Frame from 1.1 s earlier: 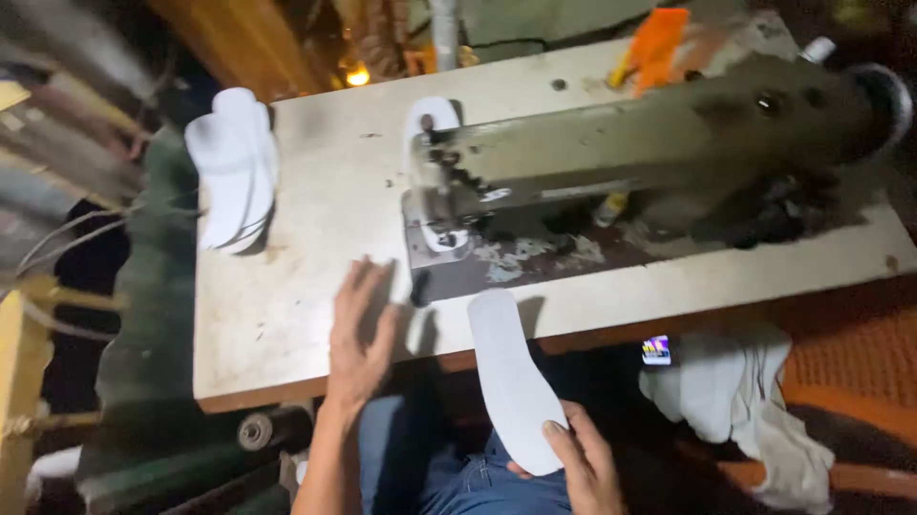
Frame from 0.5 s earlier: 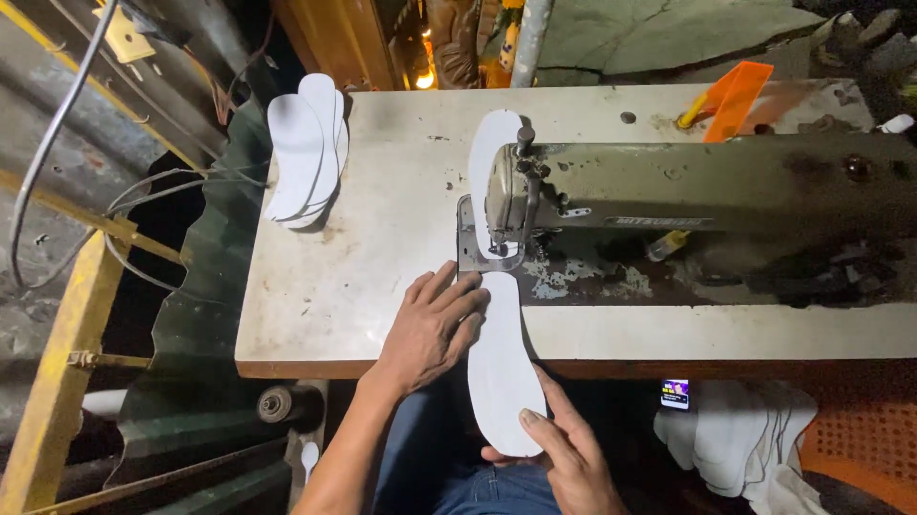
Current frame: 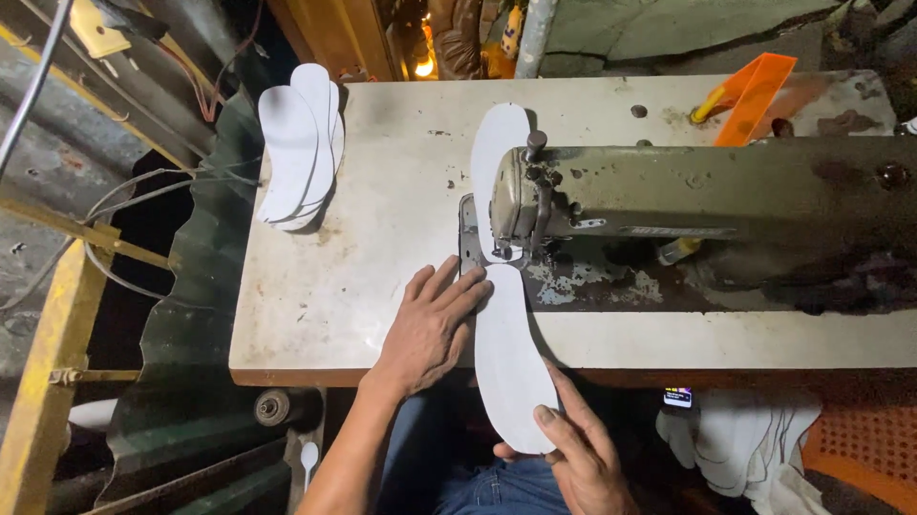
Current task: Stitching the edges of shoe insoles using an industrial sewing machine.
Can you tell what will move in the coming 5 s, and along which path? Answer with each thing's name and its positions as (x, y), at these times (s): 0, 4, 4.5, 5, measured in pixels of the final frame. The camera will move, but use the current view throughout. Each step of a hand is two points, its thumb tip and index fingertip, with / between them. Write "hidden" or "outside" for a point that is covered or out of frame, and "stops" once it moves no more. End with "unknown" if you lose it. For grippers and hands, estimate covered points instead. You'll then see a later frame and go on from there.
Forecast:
white shoe insole: (510, 359) (505, 328) (508, 327) (508, 335)

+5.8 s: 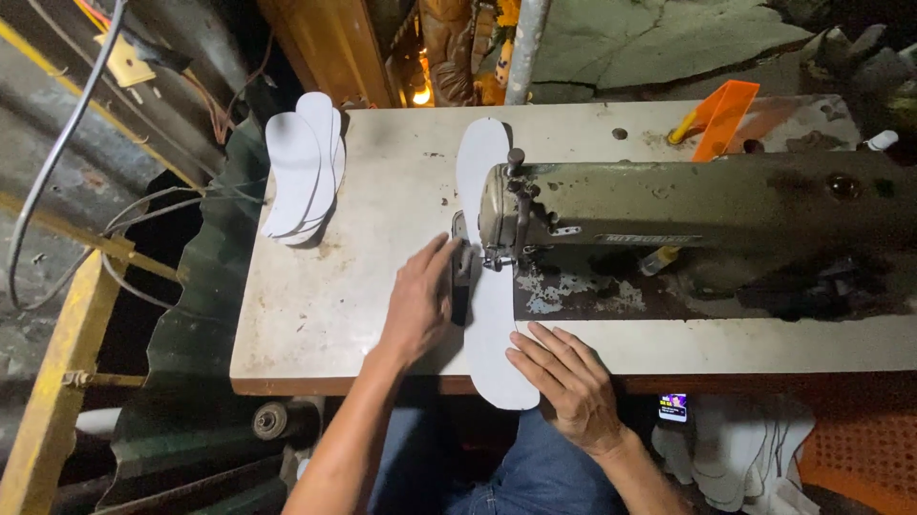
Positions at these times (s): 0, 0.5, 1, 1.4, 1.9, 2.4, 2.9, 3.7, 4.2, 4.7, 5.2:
white shoe insole: (494, 333) (489, 325) (488, 314) (489, 301) (489, 291) (491, 285) (492, 278) (490, 272) stops
white shoe insole: (471, 186) (433, 185) (404, 211) (297, 169) stops
left hand: (435, 293)/(455, 238) (437, 250)/(436, 241) (395, 271)/(389, 244) (301, 243)/(279, 201) (480, 370)/(470, 317) (477, 362)/(467, 312) (484, 353)/(470, 282) (482, 335)/(469, 262) (483, 322)/(472, 251) (486, 313)/(473, 243) (480, 302)/(479, 233)
right hand: (537, 370)/(509, 351) (526, 380)/(501, 340) (492, 405)/(503, 332) (488, 394)/(505, 324) (492, 373)/(510, 311) (488, 363)/(519, 303) (488, 351)/(519, 299) (491, 341)/(519, 297) (492, 342)/(516, 298) (492, 329)/(516, 289) (493, 324)/(517, 283)

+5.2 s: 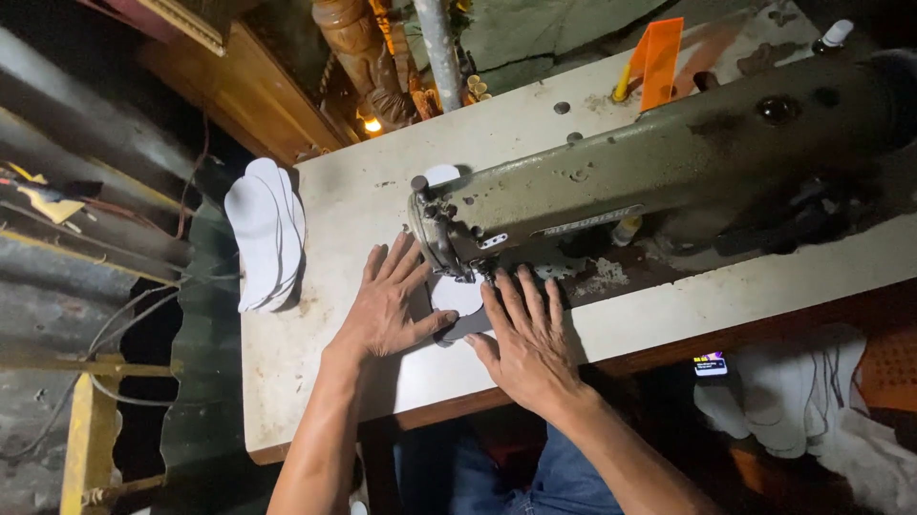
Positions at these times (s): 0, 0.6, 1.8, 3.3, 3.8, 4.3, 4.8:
white shoe insole: (453, 283) (449, 286) (425, 319) (464, 328) (465, 318) (464, 310) (466, 303)
left hand: (454, 319)/(439, 250) (453, 308)/(431, 249) (435, 370)/(410, 336) (479, 413)/(464, 387) (481, 397)/(467, 370) (489, 383)/(472, 360) (484, 369)/(471, 348)
right hand: (468, 339)/(485, 290) (468, 337)/(484, 291) (472, 339)/(491, 288) (479, 327)/(490, 287) stops

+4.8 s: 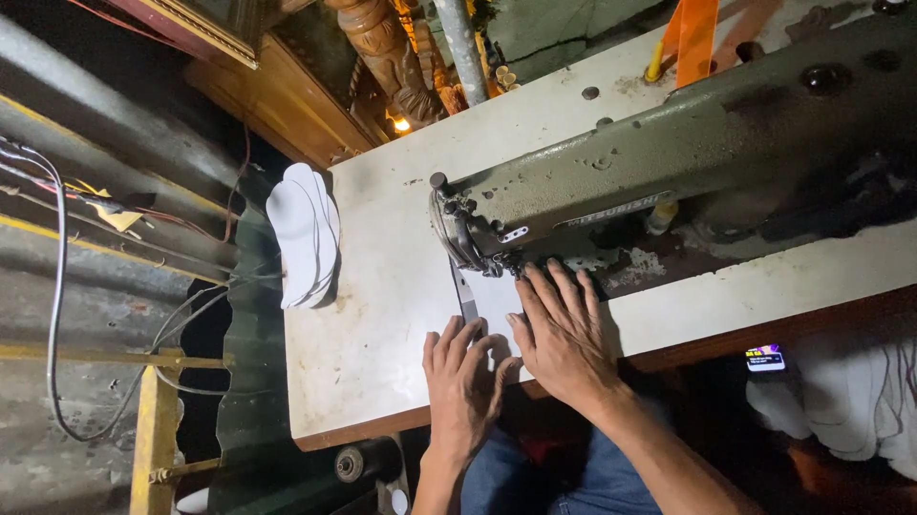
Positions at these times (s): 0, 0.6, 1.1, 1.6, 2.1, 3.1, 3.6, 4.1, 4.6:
white shoe insole: (493, 296) (493, 288) (491, 284) (491, 282) (486, 281) (481, 274) (433, 289) (500, 346) (510, 338)
left hand: (513, 361)/(499, 340) (513, 348)/(474, 292) (506, 340)/(470, 273) (505, 335)/(480, 255) (504, 317)/(474, 239) (502, 295)/(469, 232) (490, 323)/(456, 286) (543, 440)/(503, 368) (538, 420)/(521, 382)

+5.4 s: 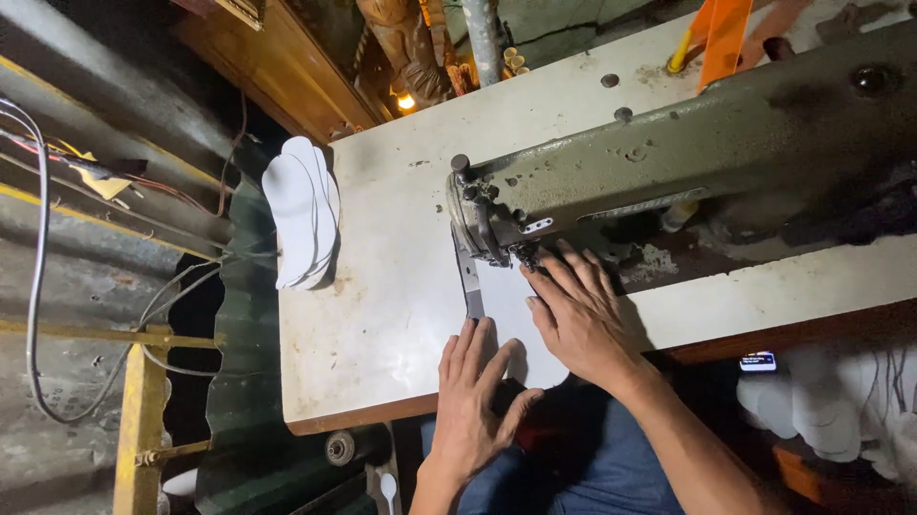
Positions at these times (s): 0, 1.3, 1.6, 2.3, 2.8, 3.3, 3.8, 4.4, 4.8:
white shoe insole: (510, 315) (505, 288) (505, 284) (501, 276) (498, 273) (496, 266) (447, 232) (508, 324) (513, 324)
left hand: (538, 392)/(515, 342) (513, 357)/(500, 324) (508, 349)/(494, 318) (502, 328)/(486, 298) (512, 311)/(475, 255) (509, 300)/(484, 221) (507, 301)/(464, 249) (560, 393)/(530, 340) (559, 414)/(530, 355)

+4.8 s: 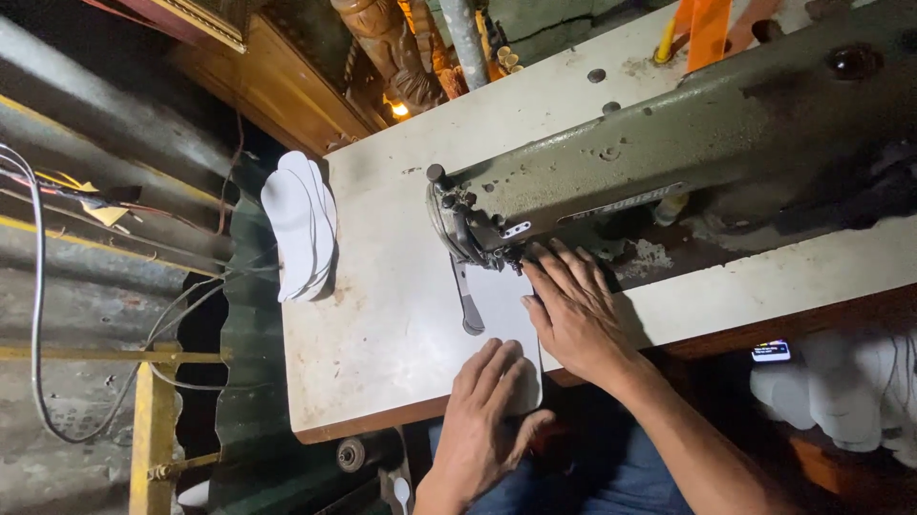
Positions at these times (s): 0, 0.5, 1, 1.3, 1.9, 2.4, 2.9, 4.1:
white shoe insole: (506, 328) (505, 315) (503, 305) (503, 297) (500, 289) (498, 283) (497, 279) (498, 275)
left hand: (554, 416)/(523, 358) (530, 399)/(511, 352) (526, 392)/(497, 319) (524, 384)/(491, 307) (518, 374)/(488, 306) (522, 363)/(484, 296) (527, 352)/(480, 284) (517, 323)/(485, 241)

